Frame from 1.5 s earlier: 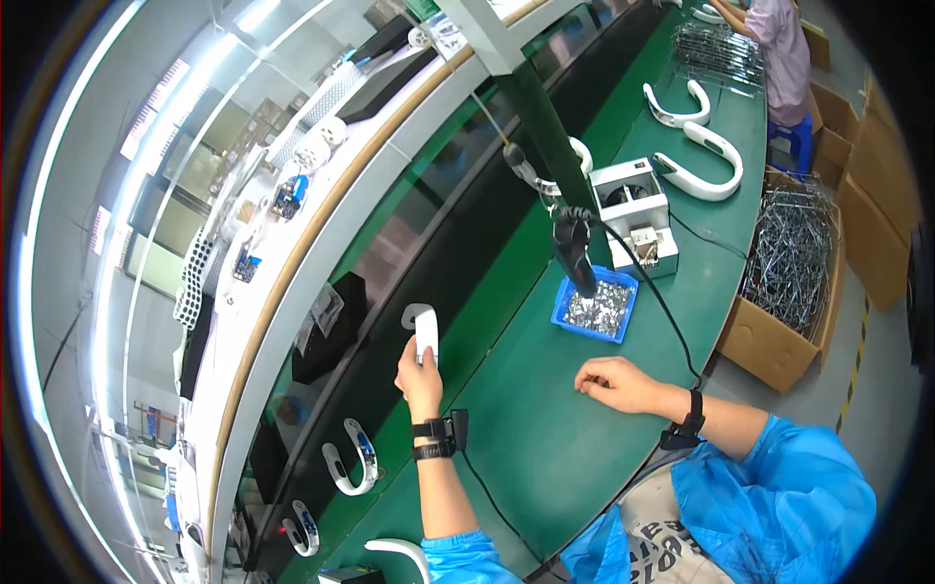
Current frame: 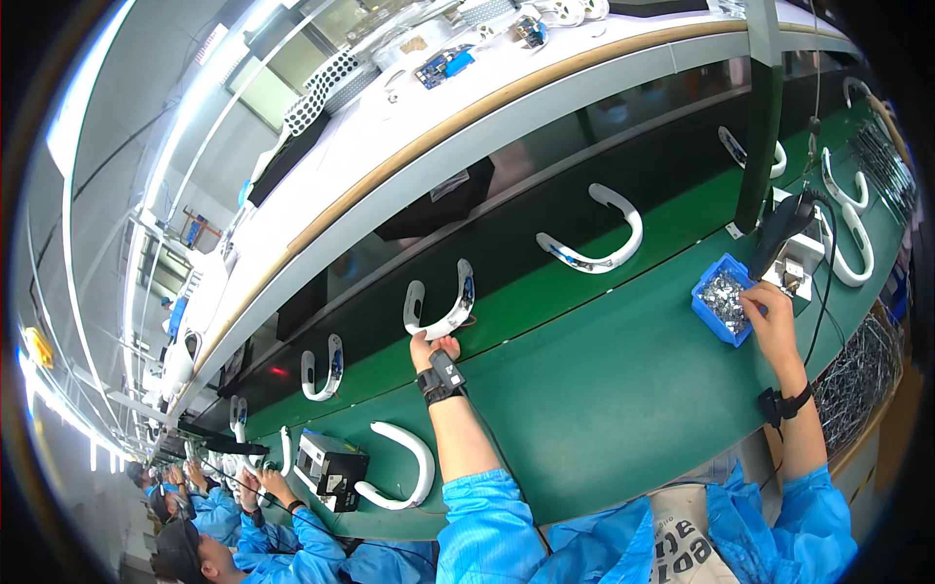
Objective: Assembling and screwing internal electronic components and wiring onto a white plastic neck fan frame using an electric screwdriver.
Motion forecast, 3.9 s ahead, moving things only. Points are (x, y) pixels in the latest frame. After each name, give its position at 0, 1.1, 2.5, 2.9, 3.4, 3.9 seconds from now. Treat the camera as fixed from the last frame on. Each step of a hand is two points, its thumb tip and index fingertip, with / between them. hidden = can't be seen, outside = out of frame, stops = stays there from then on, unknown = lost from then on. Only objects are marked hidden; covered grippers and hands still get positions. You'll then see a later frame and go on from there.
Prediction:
black electric screwdriver: (779, 234) (779, 234) (771, 238) (831, 222) (822, 231) (840, 255)
white neck fan frame: (443, 324) (645, 340) (648, 350) (647, 348) (651, 352) (652, 354)
left hand: (418, 330)/(436, 332) (639, 352)/(620, 317) (652, 365)/(636, 331) (651, 363)/(633, 328) (658, 365)/(640, 331) (658, 363)/(645, 334)
right hand: (747, 300)/(746, 296) (672, 374)/(671, 364) (741, 257)/(737, 229) (839, 213)/(808, 207) (847, 224)/(799, 229) (857, 239)/(756, 282)

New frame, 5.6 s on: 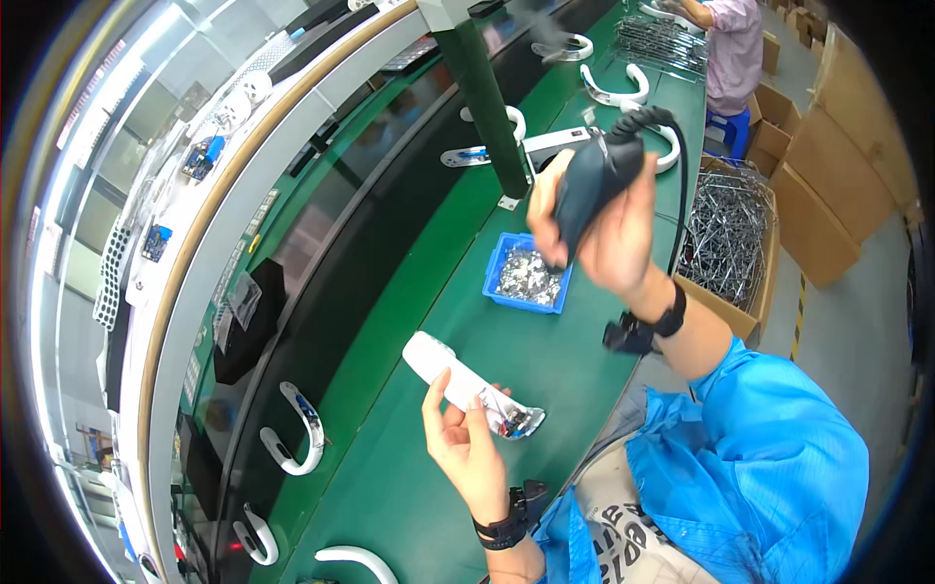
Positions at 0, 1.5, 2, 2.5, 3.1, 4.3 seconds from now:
black electric screwdriver: (592, 190) (515, 306) (565, 335) (562, 332) (457, 379) (468, 245)
white neck fan frame: (463, 384) (468, 365) (476, 367) (477, 363) (465, 369) (468, 377)
left hand: (476, 401)/(444, 370) (501, 393)/(454, 357) (495, 396)/(452, 357) (493, 402)/(452, 359) (478, 405)/(485, 401) (469, 403)/(449, 370)
right hand: (668, 147)/(546, 211) (616, 236)/(463, 350) (709, 276)/(521, 376) (696, 283)/(528, 354) (529, 345)/(421, 418) (517, 417)/(521, 421)

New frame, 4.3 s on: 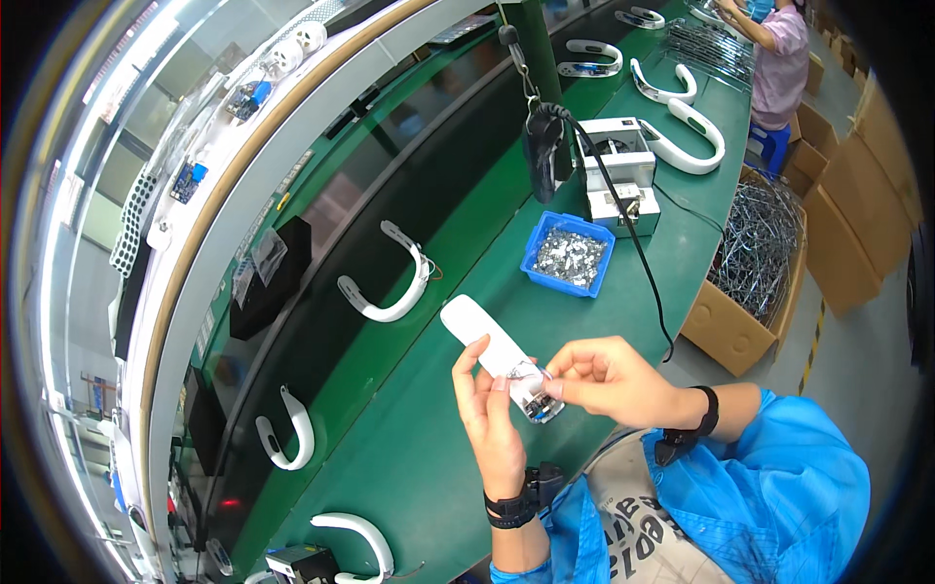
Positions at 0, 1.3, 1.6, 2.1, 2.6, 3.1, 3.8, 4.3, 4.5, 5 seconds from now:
white neck fan frame: (497, 350) (484, 362) (481, 361) (496, 359) (497, 356) (434, 254) (468, 185) stops
white neck fan frame: (409, 301) (409, 301) (409, 301) (409, 301) (409, 301) (409, 301) (503, 179) (435, 308) (430, 404) (439, 464)
left hand: (500, 373)/(482, 339) (535, 381)/(487, 340) (529, 386)/(483, 342) (526, 389)/(489, 343) (522, 385)/(486, 340) (448, 304)/(447, 301) (500, 206)/(495, 193) (418, 335)/(425, 307) (424, 424)/(431, 404) (454, 464)/(432, 473)
right hand: (550, 389)/(552, 395) (563, 402)/(546, 392) (559, 404)/(543, 391) (558, 411)/(540, 398) (559, 410)/(539, 402) (582, 360)/(567, 342) (585, 353)/(578, 348) (586, 350)/(580, 346) (587, 350)/(581, 346) (575, 272)/(571, 262)

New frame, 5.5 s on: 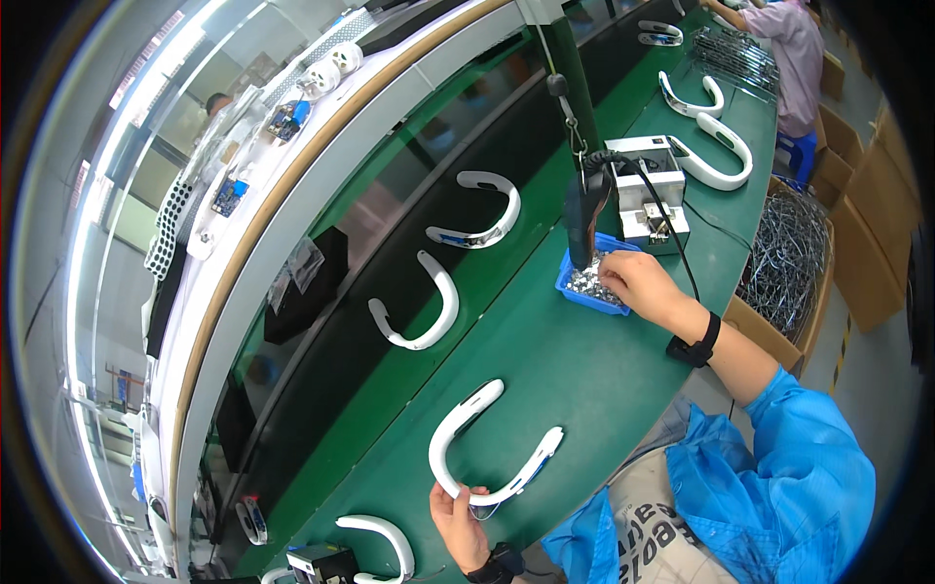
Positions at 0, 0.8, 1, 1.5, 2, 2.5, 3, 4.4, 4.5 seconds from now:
black electric screwdriver: (586, 209) (586, 209) (586, 209) (586, 209) (586, 209) (586, 209) (586, 209) (675, 158) (674, 158)
white neck fan frame: (457, 488) (524, 388) (526, 380) (534, 382) (523, 367) (518, 368) (527, 363) (581, 353) (581, 354)
left hand: (464, 489)/(450, 478) (525, 391)/(512, 360) (528, 388)/(510, 355) (563, 385)/(512, 347) (549, 392)/(507, 348) (541, 389)/(504, 352) (537, 391)/(498, 355) (537, 409)/(500, 371) (537, 409)/(500, 372)
right hand: (607, 281)/(605, 277) (622, 271)/(619, 265) (633, 295)/(627, 288) (566, 378)/(551, 354) (556, 387)/(544, 353) (562, 381)/(553, 369) (566, 393)/(555, 387) (685, 155)/(645, 163) (684, 155)/(644, 164)

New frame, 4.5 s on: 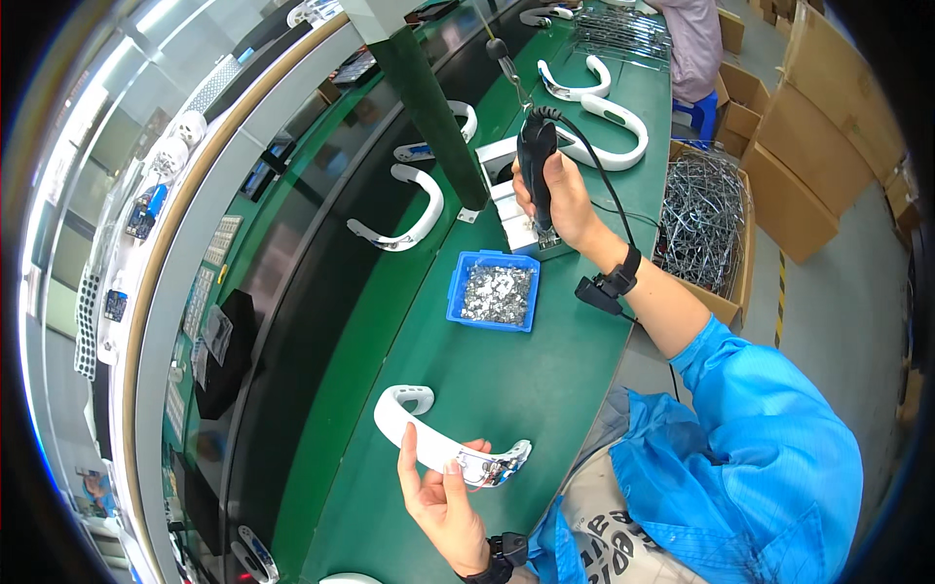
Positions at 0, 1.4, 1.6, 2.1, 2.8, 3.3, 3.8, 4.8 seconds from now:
black electric screwdriver: (538, 164) (411, 442) (417, 460) (402, 473) (540, 159) (571, 204) (480, 397) (431, 439)
white neck fan frame: (435, 447) (433, 429) (434, 430) (439, 430) (446, 431) (452, 423) (441, 417) (424, 410)
left hand: (453, 458)/(407, 426) (463, 441)/(437, 419) (464, 444)/(452, 434) (467, 439)/(470, 439) (462, 441)/(419, 409) (485, 434)/(425, 402) (489, 442)/(434, 404) (486, 436)/(462, 419)
right hand: (559, 152)/(518, 170) (498, 421)/(381, 441) (476, 465)/(392, 458) (467, 487)/(397, 460) (561, 144)/(517, 170) (637, 164)/(526, 210) (608, 345)/(432, 413) (492, 459)/(391, 443)

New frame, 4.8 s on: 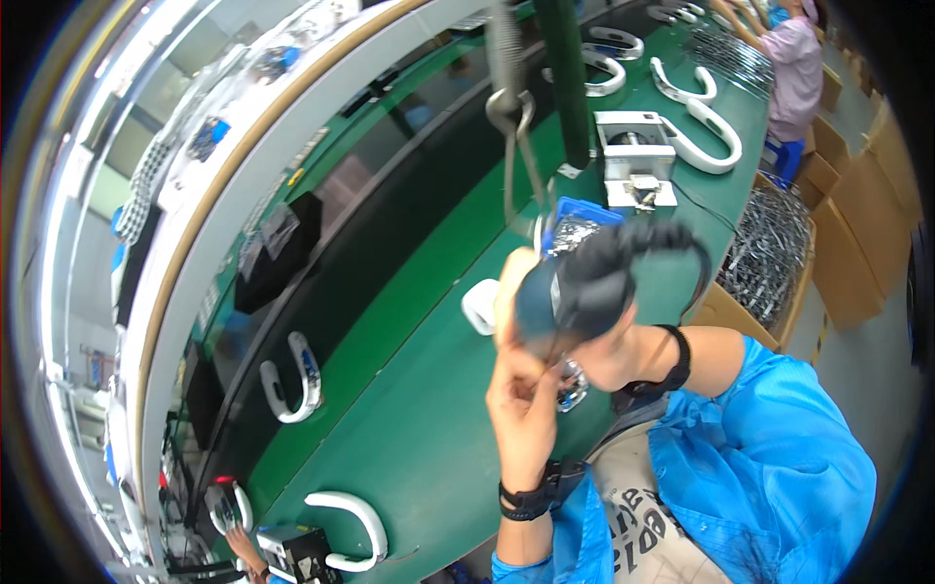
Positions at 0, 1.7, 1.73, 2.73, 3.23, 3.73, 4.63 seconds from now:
black electric screwdriver: (562, 299) (597, 170) stops
white neck fan frame: (500, 324) (537, 352) (540, 351) (542, 353) (535, 359) (546, 356) (530, 137)
white neck fan frame: (308, 403) (308, 403) (308, 403) (308, 403) (308, 403) (308, 403) (395, 273)
left hand: (552, 365)/(533, 342) (551, 354)/(522, 307) (554, 354)/(522, 308) (559, 380)/(508, 319) (537, 382)/(493, 325) (542, 376)/(509, 324) (406, 262)/(385, 242)
right hand: (626, 321)/(492, 320) (589, 381)/(591, 374) (590, 382)/(591, 374) (584, 387)/(577, 376) (582, 404)/(570, 397) (599, 402)/(581, 395) (573, 380)/(568, 376)

